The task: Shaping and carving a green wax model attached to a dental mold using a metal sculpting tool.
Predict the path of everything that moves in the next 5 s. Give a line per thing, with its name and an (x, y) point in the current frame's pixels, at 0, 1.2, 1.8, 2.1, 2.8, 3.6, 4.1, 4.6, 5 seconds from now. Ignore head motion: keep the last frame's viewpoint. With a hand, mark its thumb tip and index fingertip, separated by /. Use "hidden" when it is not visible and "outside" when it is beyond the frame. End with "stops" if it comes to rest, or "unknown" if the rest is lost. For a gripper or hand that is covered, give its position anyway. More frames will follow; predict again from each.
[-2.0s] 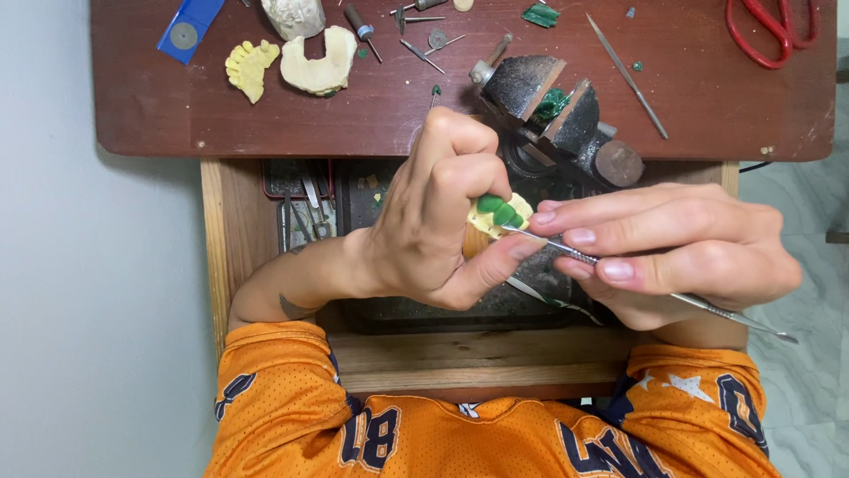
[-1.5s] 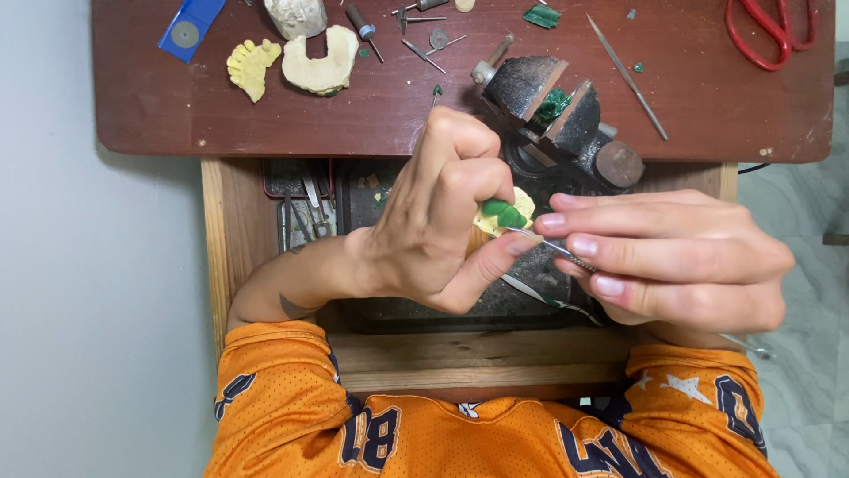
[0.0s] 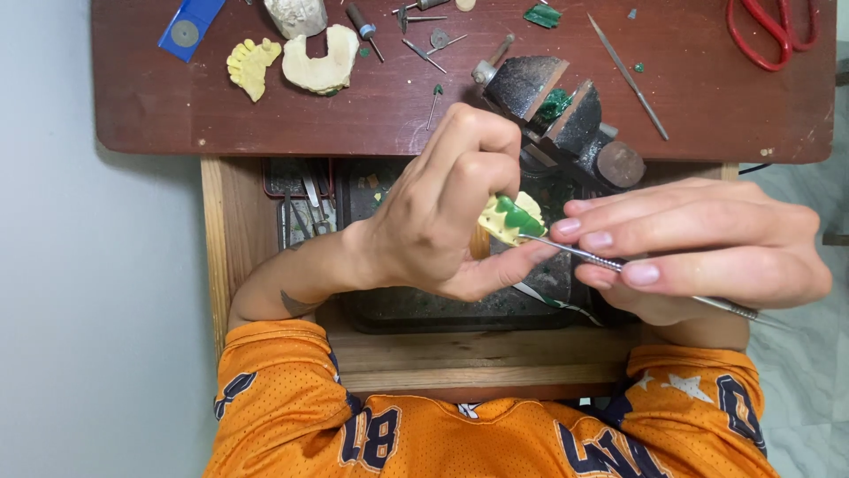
yellow dental mold with green wax teeth: (511, 218) (512, 215) (514, 218) (515, 218) (509, 185) (517, 155) (519, 161) (528, 170) (530, 176)
double-ended metal sculpting tool: (653, 279) (641, 301) (637, 303) (638, 303) (642, 264) (582, 257) (575, 262) (619, 271) (618, 276)
left hand: (551, 234)/(522, 181) (538, 233)/(522, 192) (539, 232)/(527, 194) (538, 232)/(525, 197) (562, 226)/(510, 169) (520, 188)/(495, 145) (515, 195)/(492, 166) (542, 222)/(509, 161) (546, 219)/(513, 168)
right hand: (584, 281)/(632, 278) (585, 305)/(599, 303) (579, 298)/(599, 306) (579, 294)/(596, 304) (584, 267)/(615, 250) (539, 233)/(568, 246) (539, 253)/(565, 260) (563, 243)/(612, 265) (568, 261)/(596, 276)

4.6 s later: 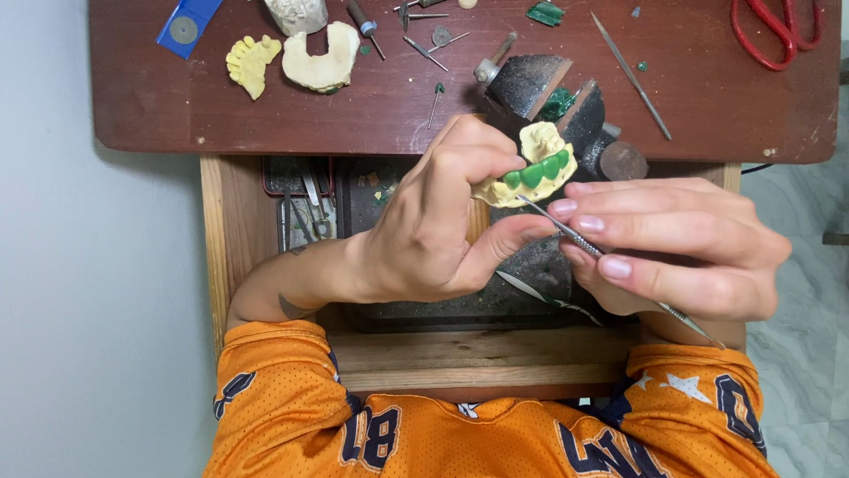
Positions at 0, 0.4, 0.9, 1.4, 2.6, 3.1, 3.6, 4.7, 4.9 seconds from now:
yellow dental mold with green wax teeth: (531, 171) (533, 177) (536, 177) (536, 178) (560, 219) (564, 233) (559, 237) (557, 243) (567, 247)
double-ended metal sculpting tool: (621, 272) (620, 278) (608, 268) (615, 281) (698, 222) (703, 225) (696, 230) (696, 237) (706, 243)
left hand: (545, 224)/(512, 162) (548, 220)/(516, 169) (545, 218)/(514, 167) (540, 222)/(513, 173) (508, 225)/(525, 213) (515, 246)/(517, 243) (512, 250)/(508, 246) (511, 254)/(509, 250) (518, 258)/(516, 250)
right hand: (565, 245)/(614, 266) (570, 262)/(598, 277) (557, 249)/(596, 274) (581, 261)/(623, 274) (573, 239)/(675, 238) (574, 259)/(685, 240) (567, 261)/(679, 245) (563, 273)/(677, 254) (573, 280)/(684, 257)

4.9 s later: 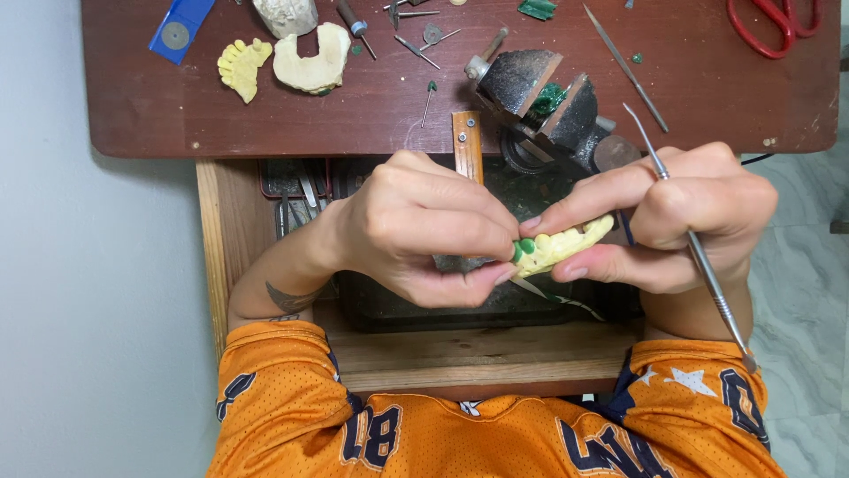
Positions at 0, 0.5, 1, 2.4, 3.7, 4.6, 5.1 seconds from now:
yellow dental mold with green wax teeth: (554, 247) (556, 243) (547, 259) (542, 255) (544, 262) (565, 232) (497, 221)
double-ended metal sculpting tool: (694, 239) (693, 235) (675, 242) (664, 242) (663, 245) (706, 222) (683, 274)
left hand: (506, 259)/(501, 251) (503, 250)/(510, 245) (503, 270)/(505, 271) (493, 266)/(491, 264) (495, 277)/(495, 271) (540, 276)/(538, 224) (538, 261)/(510, 182)
right hand: (562, 279)/(673, 254) (553, 285)/(676, 257) (552, 294)/(654, 262) (541, 286)/(651, 259) (541, 291)/(647, 261) (582, 271)/(678, 246) (613, 264)/(670, 231)

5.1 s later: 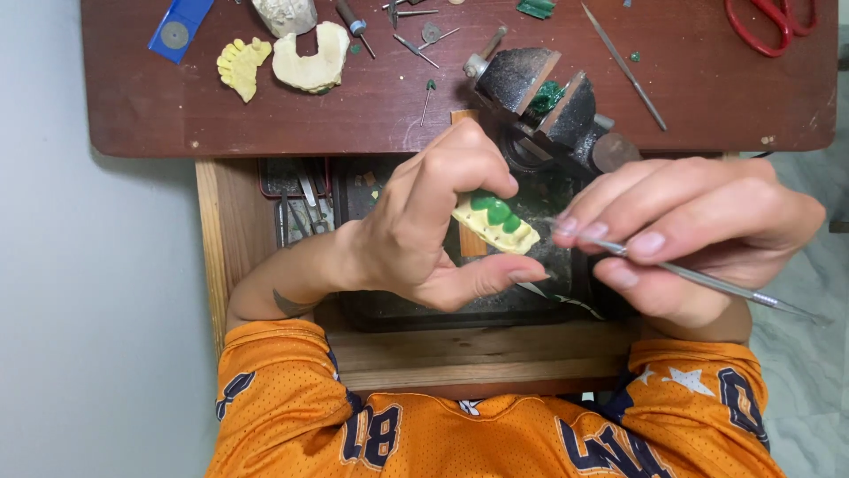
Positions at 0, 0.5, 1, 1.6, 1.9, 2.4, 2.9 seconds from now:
yellow dental mold with green wax teeth: (496, 220) (489, 226) (488, 227) (489, 224) (490, 222) (493, 229) (491, 245)
double-ended metal sculpting tool: (683, 272) (648, 276) (634, 295) (633, 291) (636, 287) (644, 285) (648, 277)
left hand: (537, 260)/(509, 181) (527, 243)/(501, 196) (520, 248)/(502, 201) (519, 240)/(499, 196) (519, 237)/(497, 197) (528, 249)/(505, 201) (524, 265)/(507, 223)
right hand: (613, 262)/(670, 229) (558, 280)/(594, 275) (561, 284)/(578, 285) (551, 268)/(579, 279) (550, 265)/(578, 277) (551, 276)/(585, 282) (554, 290)/(590, 283)

